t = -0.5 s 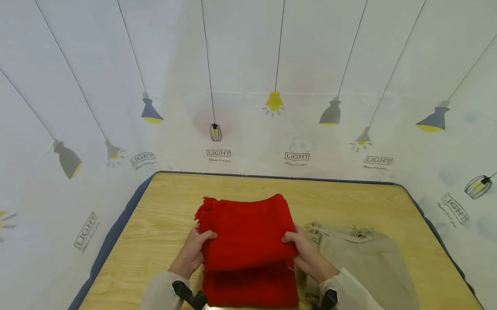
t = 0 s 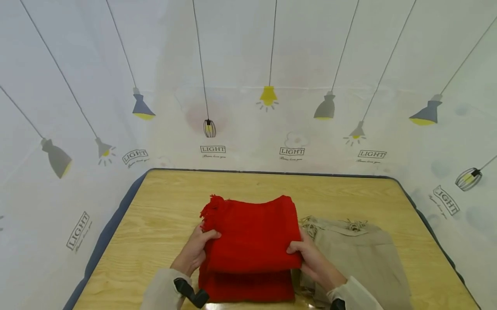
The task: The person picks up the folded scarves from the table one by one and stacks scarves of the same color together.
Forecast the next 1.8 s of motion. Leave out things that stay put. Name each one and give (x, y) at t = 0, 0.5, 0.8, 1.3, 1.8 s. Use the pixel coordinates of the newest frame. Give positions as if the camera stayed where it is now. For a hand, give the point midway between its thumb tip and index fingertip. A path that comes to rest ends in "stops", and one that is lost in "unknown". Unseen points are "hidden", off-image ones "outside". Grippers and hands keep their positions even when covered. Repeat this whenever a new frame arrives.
folded red scarf: (251, 235) (247, 244) (245, 249) (244, 254) (244, 254)
left hand: (224, 222) (220, 228) (220, 232) (216, 239) (216, 240)
right hand: (285, 231) (279, 240) (277, 245) (275, 251) (275, 252)

